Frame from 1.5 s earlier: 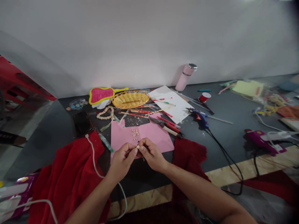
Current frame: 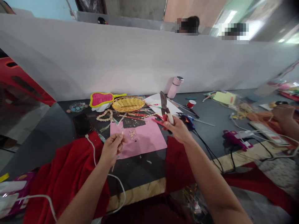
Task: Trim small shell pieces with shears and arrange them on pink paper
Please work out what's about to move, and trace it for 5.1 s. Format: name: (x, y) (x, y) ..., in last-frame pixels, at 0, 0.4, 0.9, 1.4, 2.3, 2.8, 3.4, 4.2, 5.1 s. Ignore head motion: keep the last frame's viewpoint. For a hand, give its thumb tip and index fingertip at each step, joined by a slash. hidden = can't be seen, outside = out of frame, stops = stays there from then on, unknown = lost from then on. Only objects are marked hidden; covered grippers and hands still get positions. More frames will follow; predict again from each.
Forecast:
pruning shears with red and cream handles: (165, 112) (143, 131) (139, 139) (138, 139) (141, 137) stops
thin pale wooden stick: (117, 151) (120, 144) (121, 141) (121, 143) (124, 143) stops
left hand: (124, 135)/(123, 139) (123, 135)/(123, 138) (125, 138)/(127, 140) (127, 141)/(129, 142) (127, 140)/(126, 142) (127, 140)/(125, 144) (128, 141)/(127, 144) (127, 140)/(128, 144) (127, 141)/(126, 147)
right hand: (163, 122)/(163, 121) (149, 141)/(143, 135) (150, 148)/(139, 140) (146, 147)/(140, 134) (146, 143)/(141, 131) (149, 144)/(141, 132) stops

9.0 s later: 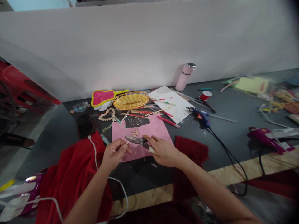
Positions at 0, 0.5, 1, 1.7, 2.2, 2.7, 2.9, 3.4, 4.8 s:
pruning shears with red and cream handles: (143, 142) (142, 142) (142, 144) (156, 126) (155, 127) (160, 129) stops
thin pale wooden stick: (124, 149) (123, 149) (123, 149) (117, 149) (116, 152) (114, 150) (114, 150) (114, 150) (132, 149)
left hand: (128, 144)/(127, 148) (128, 145)/(127, 151) (127, 144)/(126, 149) (122, 138)/(123, 140) (122, 139)/(122, 132) (117, 136)/(118, 131) (117, 137)/(118, 131) (117, 137)/(118, 131) (136, 148)/(137, 145)
right hand: (151, 151)/(143, 136) (153, 150)/(143, 135) (151, 153)/(143, 138) (155, 134)/(157, 121) (159, 131)/(159, 123) (141, 115)/(139, 115) (138, 115)/(140, 114) (136, 129)/(135, 130) (142, 144)/(141, 140)

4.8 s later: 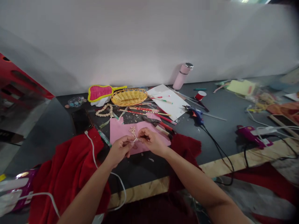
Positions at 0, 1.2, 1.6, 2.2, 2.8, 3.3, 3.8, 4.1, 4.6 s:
pruning shears with red and cream handles: (160, 128) (160, 128) (160, 128) (160, 128) (160, 128) (161, 125) (170, 112) (148, 128) (139, 135)
thin pale wooden stick: (130, 144) (131, 144) (131, 143) (132, 143) (122, 142) (120, 142) (119, 142) (118, 141) (122, 141)
left hand: (135, 142)/(135, 140) (133, 143)/(134, 146) (134, 143)/(133, 147) (133, 143)/(133, 147) (126, 137)/(126, 142) (124, 135)/(124, 140) (123, 134)/(123, 140) (122, 134)/(122, 139) (126, 138)/(127, 141)
right hand: (140, 139)/(139, 136) (138, 140)/(138, 139) (138, 139)/(140, 139) (138, 140)/(139, 139) (149, 129)/(147, 129) (159, 126)/(160, 126) (163, 123)/(166, 120) (154, 135)/(147, 131) (144, 141)/(139, 135)

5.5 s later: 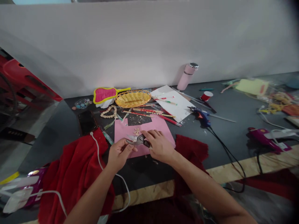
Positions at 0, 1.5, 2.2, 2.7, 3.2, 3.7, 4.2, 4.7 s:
pruning shears with red and cream handles: (143, 141) (145, 138) (142, 141) (157, 127) (160, 130) stops
thin pale wooden stick: (126, 146) (128, 144) (124, 144) (125, 143) (120, 146) (116, 144) (117, 145) (121, 147)
left hand: (133, 144)/(135, 148) (132, 142)/(131, 144) (130, 140)/(130, 144) (129, 137)/(128, 141) (124, 134)/(123, 136) (119, 132)/(119, 135) (120, 132)/(120, 133) (125, 135)/(124, 128)
right hand: (151, 145)/(141, 132) (151, 143)/(143, 129) (150, 146)/(142, 134) (155, 132)/(157, 122) (154, 118)/(151, 113) (142, 100)/(144, 98) (142, 100)/(142, 103) (143, 133)/(142, 134)

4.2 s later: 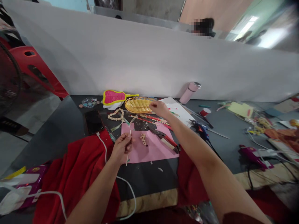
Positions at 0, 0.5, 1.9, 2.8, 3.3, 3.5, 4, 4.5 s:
thin pale wooden stick: (128, 148) (132, 151) (136, 156) (139, 158) stops
left hand: (133, 136)/(131, 137) (137, 139)/(135, 132) (143, 143)/(140, 136) (150, 148)/(146, 149) (150, 148)/(146, 150) (150, 149)/(146, 152) (149, 147)/(146, 151) (148, 146)/(148, 143)
right hand: (152, 108)/(151, 110) (151, 139)/(149, 140) (150, 142)/(147, 142) (150, 147)/(147, 146) (150, 149)/(148, 149) (151, 150)/(149, 151) (151, 146)/(148, 143) (153, 143)/(150, 142)

